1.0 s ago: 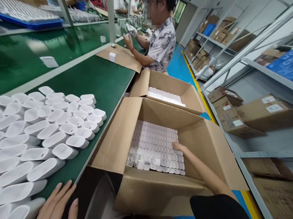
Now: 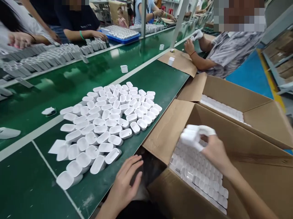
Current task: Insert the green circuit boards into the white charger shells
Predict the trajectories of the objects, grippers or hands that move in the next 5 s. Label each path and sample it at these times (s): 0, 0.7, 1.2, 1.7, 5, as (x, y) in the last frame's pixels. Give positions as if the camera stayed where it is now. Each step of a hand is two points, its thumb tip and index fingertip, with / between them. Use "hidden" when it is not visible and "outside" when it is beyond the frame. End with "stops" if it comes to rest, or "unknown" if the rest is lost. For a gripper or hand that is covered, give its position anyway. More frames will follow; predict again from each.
small stack of white charger shells: (191, 137) (120, 146) stops
handful of white charger shells: hidden hidden hidden (176, 158) (158, 169)
left hand: (140, 171)/(146, 163) (147, 158)/(151, 148) (148, 155)/(153, 145) (149, 155)/(154, 146) (147, 198)/(148, 173)
right hand: (193, 137)/(197, 128) (198, 133)/(192, 137) (161, 157)/(160, 154) (174, 157)/(173, 155) (147, 173)/(151, 155)

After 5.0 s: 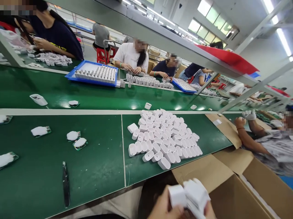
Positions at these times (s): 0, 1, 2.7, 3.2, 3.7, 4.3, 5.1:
handful of white charger shells: (196, 196) (150, 169) hidden hidden hidden hidden hidden
white charger shell: (177, 196) (132, 156) hidden hidden hidden (36, 184) (33, 167)
green circuit board with white pad: hidden hidden hidden (58, 103) (106, 129) (57, 177) (19, 170)
left hand: (182, 209)/(181, 194) (119, 160)/(131, 148) unknown
right hand: (186, 191)/(190, 181) (146, 167)/(146, 169) unknown

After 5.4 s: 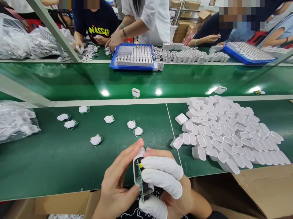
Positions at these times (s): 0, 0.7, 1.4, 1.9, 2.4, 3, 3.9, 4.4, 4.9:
white charger shell: (138, 168) (143, 167) (146, 162) (153, 170) (156, 172) (150, 162) (158, 163) (142, 102) (129, 100)
green circuit board with white pad: (143, 179) (144, 167) (148, 161) (155, 168) (156, 170) (150, 160) (157, 159) hidden hidden
left hand: (143, 169)/(141, 147) (145, 168)/(142, 147) (144, 159)/(146, 149) (148, 167)/(153, 158) (150, 169)/(155, 159) (147, 161)/(152, 151) (153, 162)/(157, 152) (140, 94)/(143, 96) unknown
right hand: (144, 205)/(142, 175) (141, 188)/(146, 152) (154, 158)/(146, 153) (162, 160)/(153, 160) (161, 159)/(157, 165) (154, 157)/(146, 153) (165, 151)/(155, 149) unknown

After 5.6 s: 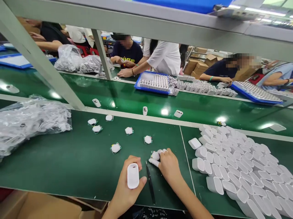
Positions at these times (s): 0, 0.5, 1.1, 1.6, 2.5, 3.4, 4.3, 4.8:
white charger shell: (133, 176) (136, 174) (161, 176) (165, 182) (168, 172) (166, 174) (161, 172) (161, 175)
green circuit board with white pad: (156, 156) (159, 160) (185, 173) (181, 188) (167, 174) (167, 176) (160, 172) (164, 180)
left hand: (144, 174)/(140, 161) (146, 180)/(139, 167) (165, 185)/(161, 159) (162, 186)/(163, 166) (163, 177)/(164, 164) (165, 171)/(161, 168) (160, 165)/(158, 165) (157, 166)/(161, 180)
right hand: (153, 156)/(157, 156) (159, 169)/(154, 162) (189, 183)/(184, 162) (173, 205)/(179, 183) (170, 190)/(167, 154) (167, 187)/(168, 168) (171, 174)/(168, 167) (168, 172)/(167, 173)

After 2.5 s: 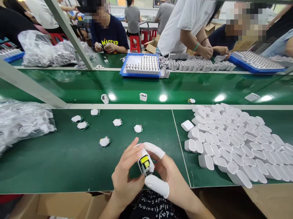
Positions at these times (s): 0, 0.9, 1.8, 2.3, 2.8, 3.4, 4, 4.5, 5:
white charger shell: (146, 163) (144, 165) (139, 163) (142, 165) (148, 165) (150, 166) (149, 171) (150, 169) (145, 161)
green circuit board with white pad: (145, 165) (144, 167) (139, 164) (145, 170) (149, 166) (151, 168) (150, 173) (152, 171) (145, 162)
left hand: (147, 166)/(142, 155) (148, 160)/(139, 160) (143, 155)/(134, 157) (142, 156)/(142, 170) (142, 162)/(149, 158) (143, 165)/(152, 158) (143, 170)/(151, 162) (145, 169)/(153, 164) (145, 161)/(143, 149)
right hand: (146, 181)/(147, 144) (149, 176)/(145, 159) (154, 162)/(148, 157) (152, 161)/(149, 162) (150, 165)/(149, 166) (151, 163)/(152, 169) (151, 167)/(154, 176) (156, 165)/(153, 171) (153, 157)/(149, 166)

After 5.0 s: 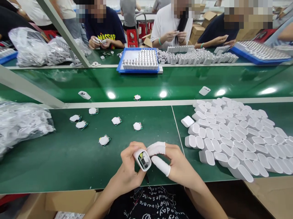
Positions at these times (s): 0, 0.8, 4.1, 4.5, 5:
white charger shell: (143, 159) (149, 115) (83, 152) (99, 154) (126, 136)
green circuit board with white pad: (144, 160) (157, 113) (89, 153) (104, 157) (131, 138)
left hand: (144, 159)/(141, 147) (149, 124)/(148, 104) unknown
right hand: (151, 155)/(148, 163) (155, 120)/(151, 108) (103, 113)/(112, 115) (115, 151)/(101, 157) (137, 130)/(131, 133)

